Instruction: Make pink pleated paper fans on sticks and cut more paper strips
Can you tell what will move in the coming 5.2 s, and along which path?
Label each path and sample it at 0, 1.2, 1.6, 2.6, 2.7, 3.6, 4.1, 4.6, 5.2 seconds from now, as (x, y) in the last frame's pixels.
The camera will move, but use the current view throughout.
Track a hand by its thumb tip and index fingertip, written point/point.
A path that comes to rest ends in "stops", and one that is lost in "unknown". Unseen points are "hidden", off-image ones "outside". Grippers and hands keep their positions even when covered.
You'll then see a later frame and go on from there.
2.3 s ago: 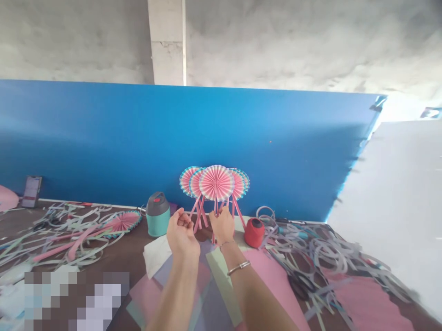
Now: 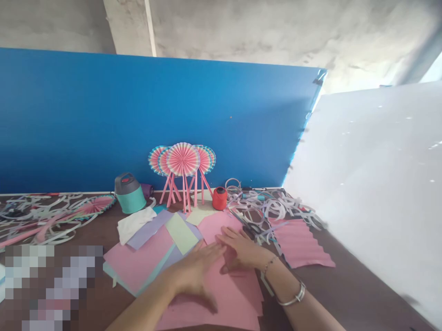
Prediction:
pink paper sheet: (218, 271) (224, 226) (212, 217) (216, 242) (219, 230) (208, 242) (212, 247) stops
left hand: (217, 315)/(226, 248) (198, 230)/(205, 225) (187, 216)/(189, 220) (183, 216)/(193, 215) (177, 211)/(194, 213) (201, 226)/(203, 221) (204, 226)/(209, 225) stops
right hand: (224, 274)/(217, 236) (246, 215)/(249, 224) (256, 209)/(240, 205) (241, 222)/(238, 219) (244, 217)/(242, 213) (233, 221)/(222, 220) (225, 230)/(221, 230) stops

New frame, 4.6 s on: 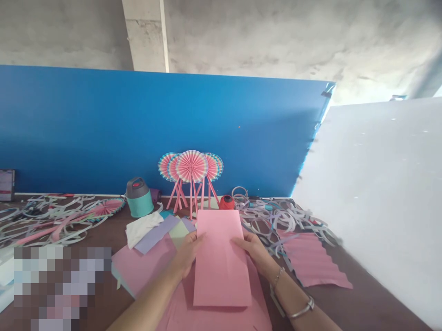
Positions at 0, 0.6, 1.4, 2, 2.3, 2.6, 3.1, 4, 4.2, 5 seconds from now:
pink paper sheet: (221, 257) (222, 257) (223, 260) (225, 268) (226, 270) (226, 270) (229, 272) (224, 262) (221, 255) (215, 245)
left hand: (212, 234)/(217, 233) (211, 234)/(216, 233) (212, 234)/(217, 236) (216, 240)/(221, 241) (216, 241)/(221, 242) (217, 243)/(223, 244) (219, 245)/(226, 247) (216, 239)/(219, 239) (213, 235)/(216, 236) (204, 228)/(208, 229)
right hand: (234, 239)/(229, 238) (234, 240)/(229, 237) (240, 230)/(239, 241) (243, 227)/(240, 235) (244, 227)/(239, 234) (244, 227)/(243, 236) (246, 225)/(245, 234) (239, 230)/(237, 241) (234, 237)/(237, 248) (232, 244)/(239, 254)

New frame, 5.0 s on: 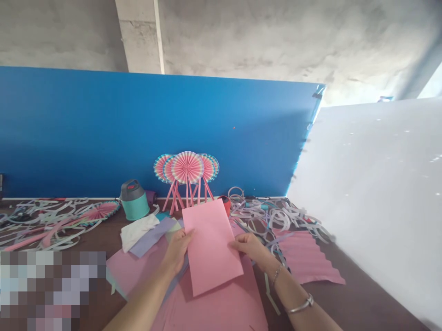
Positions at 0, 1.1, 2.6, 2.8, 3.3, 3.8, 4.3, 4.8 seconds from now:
pink paper sheet: (211, 246) (215, 228) (215, 228) (219, 234) (224, 298) (222, 316) (222, 322) (215, 314)
left hand: (200, 229)/(204, 230) (204, 233)/(211, 242) (203, 233)/(209, 242) (207, 237)/(213, 246) unknown
right hand: (228, 244)/(235, 254) (231, 239)/(233, 246) (235, 230)/(233, 240) (237, 229)/(237, 239) (233, 268)/(241, 274) (230, 291)/(239, 292) (226, 293)/(235, 291) (232, 281)/(240, 283)

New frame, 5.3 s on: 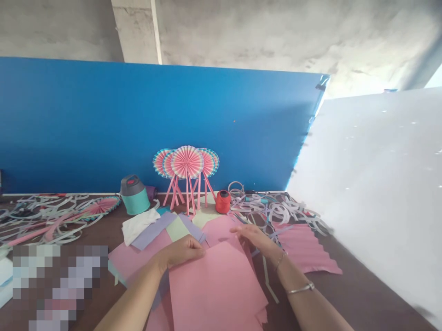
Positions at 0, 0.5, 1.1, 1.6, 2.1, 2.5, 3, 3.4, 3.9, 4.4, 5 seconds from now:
pink paper sheet: (215, 287) (224, 276) (218, 244) (215, 240) (217, 250) (215, 244) (213, 248) (216, 261) (222, 237) (223, 235) (221, 232)
left hand: (209, 254)/(190, 259) (198, 243)/(185, 251) (195, 233)/(195, 221) (190, 221)/(192, 216) (201, 232)/(204, 225) (201, 242)/(204, 225) (192, 233)/(198, 219) (201, 236)/(206, 219) (203, 232)/(201, 234) (201, 228)/(199, 237) (198, 226)/(198, 237)
right hand: (234, 230)/(232, 236) (237, 231)/(240, 236) (241, 222)/(242, 226) (234, 232)/(238, 236) (232, 236)/(233, 239) (234, 228)/(234, 234) (239, 232)/(236, 223) (224, 237)/(223, 238) (237, 223)/(237, 224) (240, 222)/(239, 222) (237, 228)/(227, 224)

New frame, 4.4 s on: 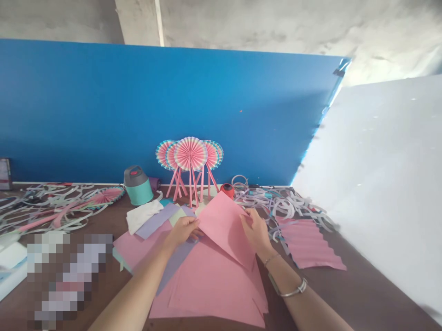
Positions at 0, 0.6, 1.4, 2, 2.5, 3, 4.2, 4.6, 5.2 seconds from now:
pink paper sheet: (226, 228) (223, 225) (220, 225) (222, 226) (223, 226) (223, 226) (223, 231) (230, 229) (218, 246)
pink paper half sheet: hidden hidden (216, 244) (220, 251) (223, 256) (223, 259) hidden hidden hidden
left hand: (204, 221)/(202, 229) (200, 218)/(200, 229) (193, 226)/(200, 222) (194, 230)/(201, 226) (192, 232)/(200, 226) (192, 232)/(200, 227) (198, 236)/(205, 236) (196, 239)/(195, 246) (205, 235)/(212, 236)
right hand: (244, 216)/(242, 216) (241, 222)/(230, 217) (233, 249)/(218, 245) (233, 264)/(222, 260) (235, 266)/(230, 270) (239, 270)/(234, 271) unknown

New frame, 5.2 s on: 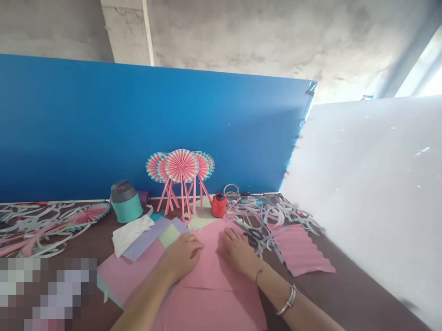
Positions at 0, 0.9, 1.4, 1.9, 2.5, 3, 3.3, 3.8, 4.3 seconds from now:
pink paper sheet: (213, 261) (215, 271) (216, 275) stops
thin roll of white tape: (253, 226) (253, 225) (241, 217) (218, 237) (223, 231) (222, 232) (222, 231) (223, 227) (235, 224)
left hand: (199, 250)/(206, 249) (206, 255)/(210, 246) (204, 244)/(213, 239) (208, 246)/(215, 230) (210, 249)/(220, 234) (209, 247)/(215, 242) (209, 246)/(216, 240) (200, 234)/(201, 240) (178, 223)/(178, 227)
right hand: (222, 247)/(221, 234) (257, 228)/(251, 228) (242, 222)/(240, 226) (218, 250)/(215, 249) (218, 243)/(221, 251) (217, 245)/(218, 251) (216, 245)/(219, 252) (223, 239)/(223, 245) (238, 228)/(235, 234)

